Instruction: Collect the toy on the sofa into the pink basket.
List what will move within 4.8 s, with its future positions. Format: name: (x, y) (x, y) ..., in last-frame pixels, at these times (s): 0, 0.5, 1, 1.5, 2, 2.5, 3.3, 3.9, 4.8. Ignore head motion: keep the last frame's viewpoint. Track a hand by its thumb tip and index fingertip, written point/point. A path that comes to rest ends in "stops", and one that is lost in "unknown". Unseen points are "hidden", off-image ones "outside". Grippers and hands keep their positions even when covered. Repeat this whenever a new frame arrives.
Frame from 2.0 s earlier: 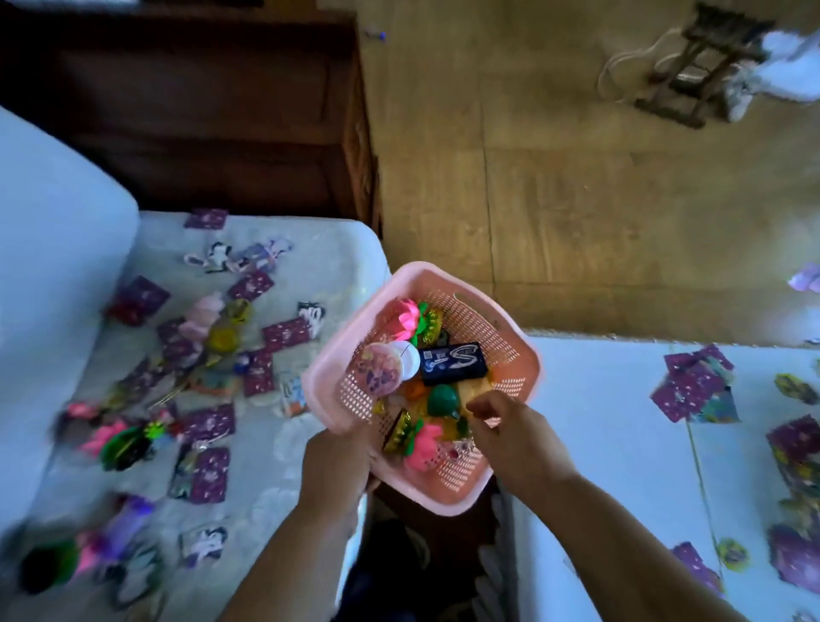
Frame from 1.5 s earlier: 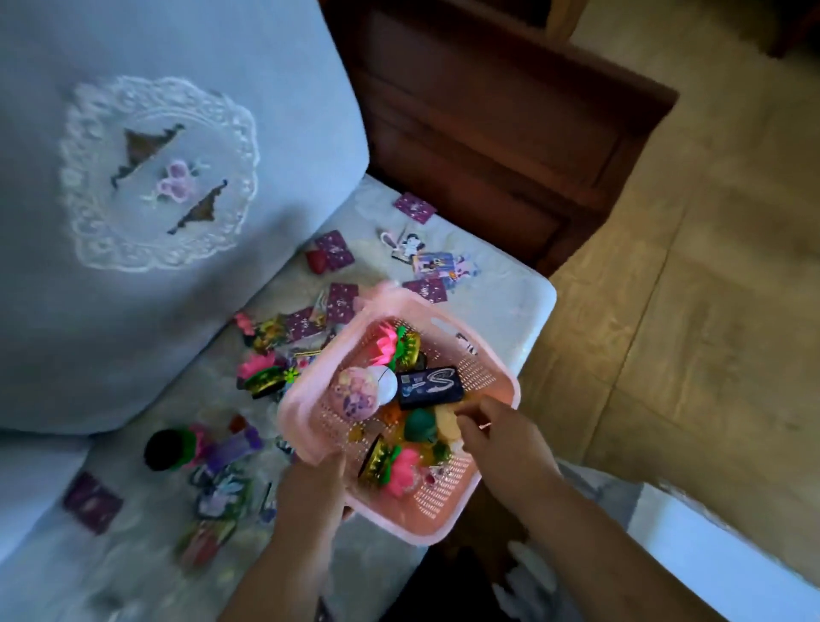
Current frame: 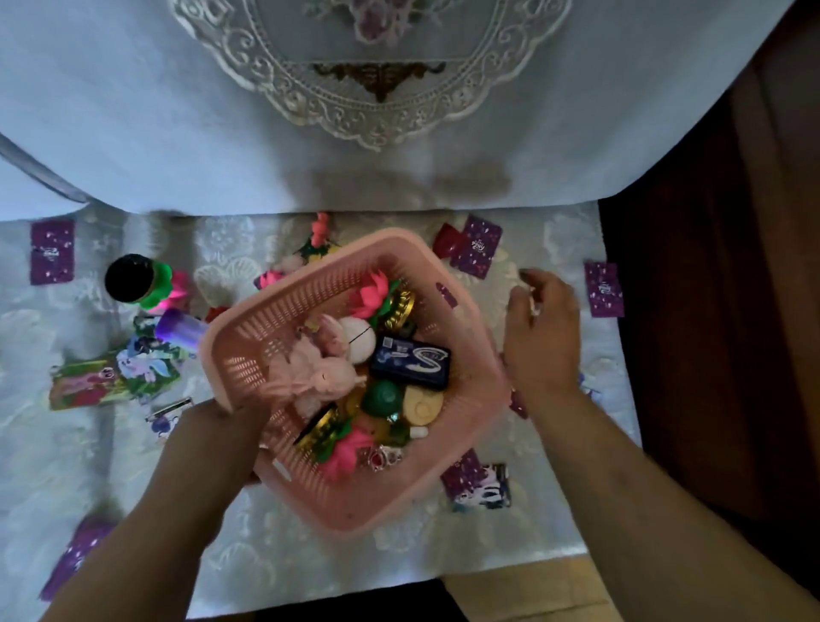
pink plastic basket: (356, 381) (317, 332) (258, 319) (259, 321) (218, 360) outside outside stops
yellow star toy with strap: hidden hidden (441, 368) (343, 326) outside stops
small blue figurine: (430, 400) (430, 400) (430, 400) (430, 400) (421, 347) outside stops
purple toy bottle: (182, 330) (182, 330) (182, 330) (182, 330) (182, 330) (182, 330) (171, 327) (212, 361) (309, 291)
lotus lamp with black base: (145, 282) (145, 282) (145, 282) (145, 282) (145, 282) (145, 282) (145, 282) (145, 282) (136, 300)
pink lotus lamp with gold base: (269, 278) (269, 278) (269, 278) (269, 278) (269, 278) (269, 278) (269, 278) (269, 278) (285, 289)
left hand: (263, 398)/(273, 420) (221, 383)/(226, 398) (166, 385)/(168, 401) (165, 389)/(172, 402) (97, 452)/(118, 467) outside outside/(9, 466) (9, 370)/(13, 356) (158, 297)/(130, 277)
right hand: (518, 283)/(520, 268) (508, 320)/(501, 311) (432, 356)/(451, 353) (429, 284)/(422, 283) (399, 350)/(419, 334) (154, 424)/(148, 408) (153, 374)/(168, 341) (176, 389)/(194, 353) (251, 322)/(278, 254)

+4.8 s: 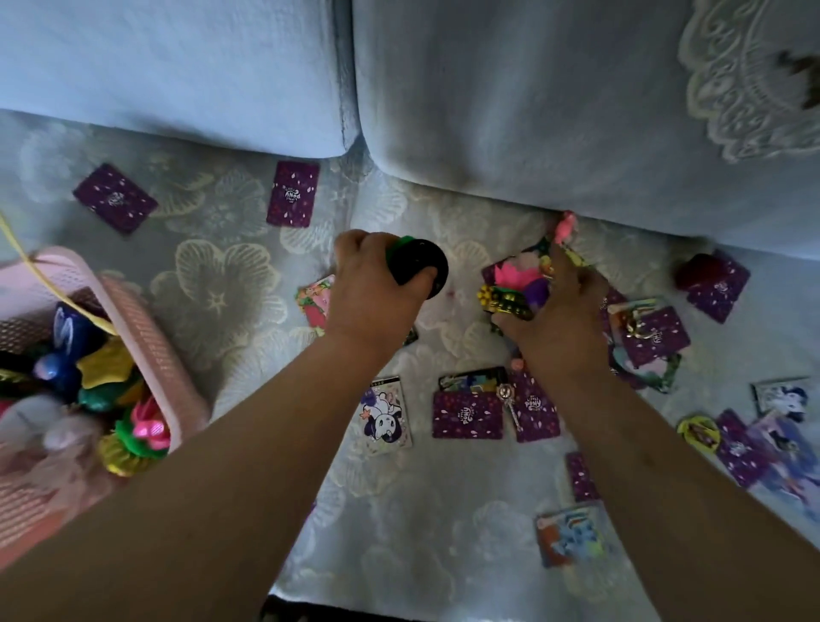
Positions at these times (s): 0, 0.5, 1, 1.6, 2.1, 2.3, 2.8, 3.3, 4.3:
purple toy bottle: (538, 292) (374, 331) (100, 447) (86, 478) stops
lotus lamp with black base: (416, 264) (171, 349) outside outside stops
pink lotus lamp with gold base: (515, 285) (306, 345) (101, 379) (109, 382) stops
small metal key charm: (507, 400) (507, 400) (507, 400) (507, 400) (507, 400) (507, 400) (503, 404) (484, 363) hidden
left hand: (429, 266)/(394, 237) (197, 344)/(137, 325) outside (349, 396)/(367, 361) (493, 332)/(494, 318) (474, 332)/(480, 328) (513, 402)/(497, 383) (492, 343)/(503, 335) (493, 306)/(475, 290)
right hand: (498, 313)/(546, 249) (235, 378)/(297, 320) (19, 441)/(5, 349) (502, 393)/(498, 389) (556, 376)/(555, 358) (521, 361)/(521, 336) (552, 343)/(554, 349) (544, 410)/(574, 414) (550, 317)/(563, 320)

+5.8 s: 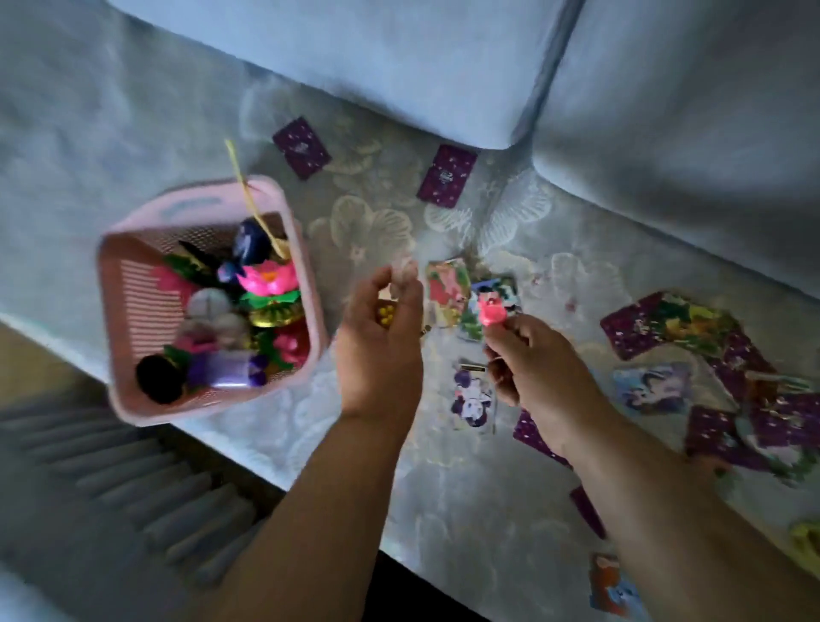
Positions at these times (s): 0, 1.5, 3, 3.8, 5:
small pink animal figure: (492, 310) hidden hidden hidden (211, 248)
dark red heart toy: outside outside outside outside (502, 475)
orange and teal toy: (699, 486) (699, 486) hidden outside (544, 558)
gold key clasp: (777, 398) (777, 398) outside hidden hidden
left hand: (410, 268)/(410, 274) (597, 442)/(606, 432) (755, 425)/(756, 404) outside (300, 375)/(327, 416)
right hand: (488, 330)/(486, 347) (751, 516)/(736, 516) outside outside (497, 447)/(486, 475)

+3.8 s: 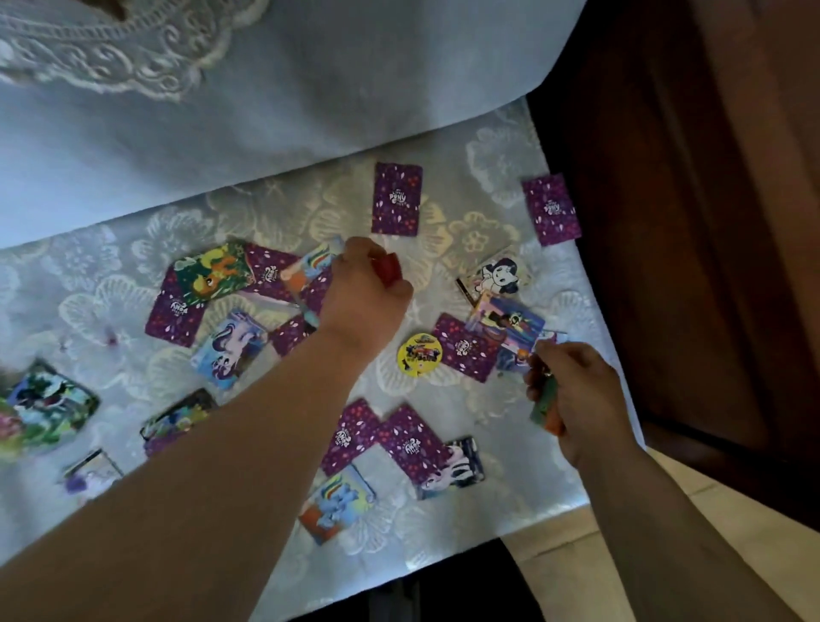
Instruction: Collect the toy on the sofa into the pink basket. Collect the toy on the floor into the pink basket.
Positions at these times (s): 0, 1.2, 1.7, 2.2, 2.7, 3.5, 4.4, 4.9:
pink plastic basket: outside outside outside (90, 415) (406, 422) outside outside outside
dark red heart toy: (387, 268) outside outside outside outside stops
orange and teal toy: (548, 405) outside outside outside outside stops
left hand: (395, 280)/(380, 257) outside outside outside outside outside outside outside
right hand: (536, 344)/(543, 355) outside outside outside outside outside outside outside

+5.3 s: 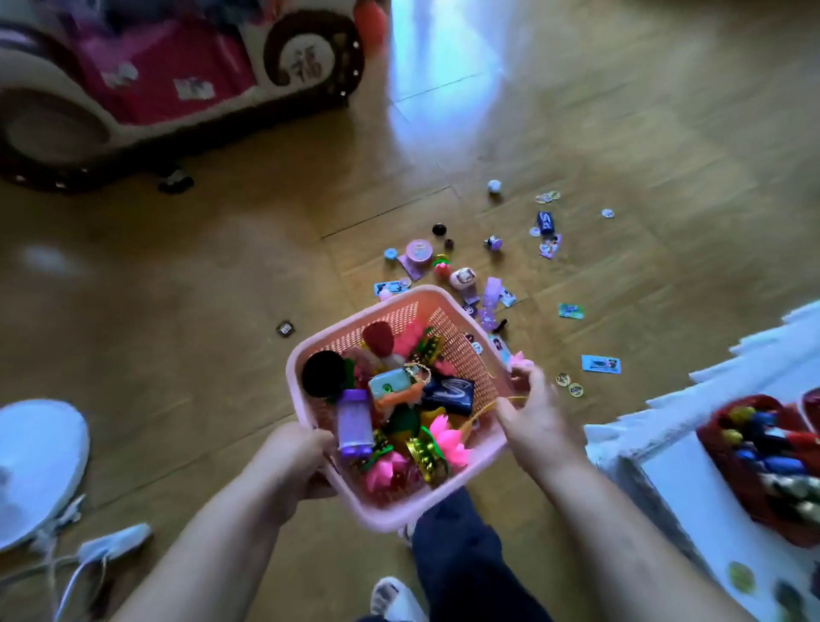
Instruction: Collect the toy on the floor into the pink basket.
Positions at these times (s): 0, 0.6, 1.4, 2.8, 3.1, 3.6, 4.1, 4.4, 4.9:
pink plastic basket: (402, 405) (447, 260) (498, 277) (548, 277) stops
bright pink winged doll: (520, 364) hidden hidden (514, 350) (502, 338) (545, 282) stops
cartoon bunny keychain: hidden hidden (460, 352) (460, 352) (460, 352) (462, 338) (444, 314) (452, 322) (447, 324)
left hand: (331, 455)/(349, 444) (403, 243)/(406, 253) (466, 276)/(470, 277) (470, 337)/(473, 330) (463, 341)/(474, 332) (467, 321)/(468, 317) (445, 290)/(446, 292) (456, 310)/(450, 308) (455, 307)/(449, 307)
right hand: (500, 400)/(508, 370) (519, 272)/(527, 281) (507, 295)/(502, 303) (501, 335)/(509, 334) (491, 326)/(500, 319) (535, 283)/(549, 272) (473, 319)/(478, 312) (470, 313)/(472, 305) (474, 310)/(483, 317)

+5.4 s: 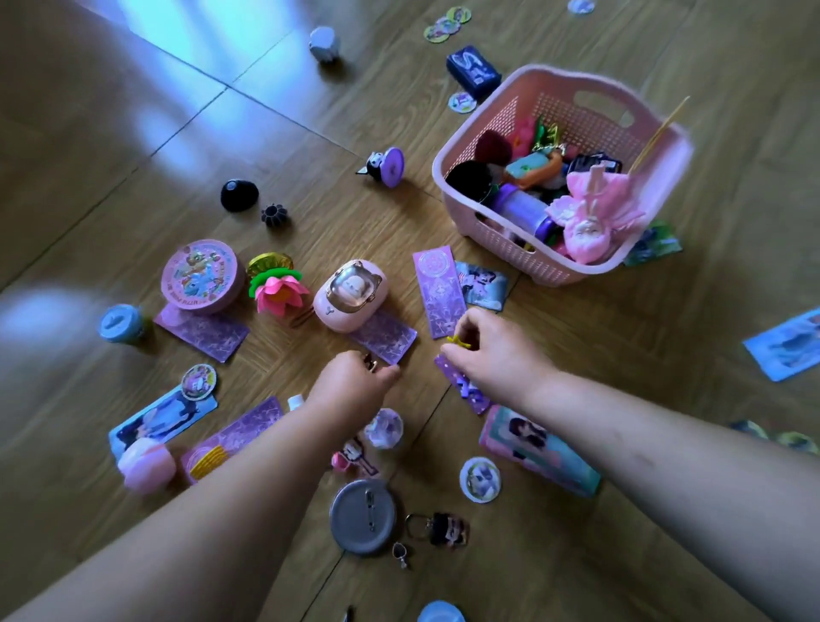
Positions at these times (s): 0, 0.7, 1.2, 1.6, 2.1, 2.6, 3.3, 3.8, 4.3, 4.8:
cartoon bunny keychain: (355, 453) (520, 203) stops
dark figure keychain: (441, 528) (441, 528) (432, 522) (474, 520) hidden hidden hidden hidden hidden hidden
blue lollipop toy with bow: (441, 613) (441, 613) (441, 613) (441, 613) outside (406, 521) hidden hidden hidden hidden
thin pink pen: (347, 614) (347, 614) (347, 614) (347, 614) (347, 614) (342, 599) hidden hidden (366, 362) (539, 191)
round grey pin badge: (363, 516) (363, 516) (363, 516) (363, 516) (363, 516) (363, 516) (352, 522) (418, 396) (489, 258) (550, 167)
small white tube: (296, 403) (296, 403) (296, 403) (296, 403) (296, 403) (296, 403) (296, 403) (295, 422) (371, 281) (525, 132)
pink heart wand: (340, 462) (340, 462) (340, 462) (340, 462) (340, 462) (340, 462) (340, 462) (337, 466) (444, 266) hidden
tiny glitter bottle: (258, 519) (258, 519) (258, 519) (258, 519) (258, 519) (258, 519) (258, 512) (304, 416) (355, 309) (521, 157)
left hand: (399, 365)/(378, 382) (489, 181)/(497, 182) (360, 468)/(365, 458) (399, 575)/(403, 567) (364, 539)/(358, 535) (341, 598)/(325, 586) (273, 495)/(257, 499) (311, 424)/(282, 435) (385, 273)/(388, 283) (539, 90)/(546, 116)
right hand: (440, 345)/(457, 344) (599, 189)/(609, 178) (429, 538)/(422, 489) (452, 535)/(445, 531) outside/(424, 581) (362, 543)/(383, 496) (332, 537)/(360, 502) (339, 460)/(336, 433) (462, 261)/(460, 244) (573, 121)/(601, 88)

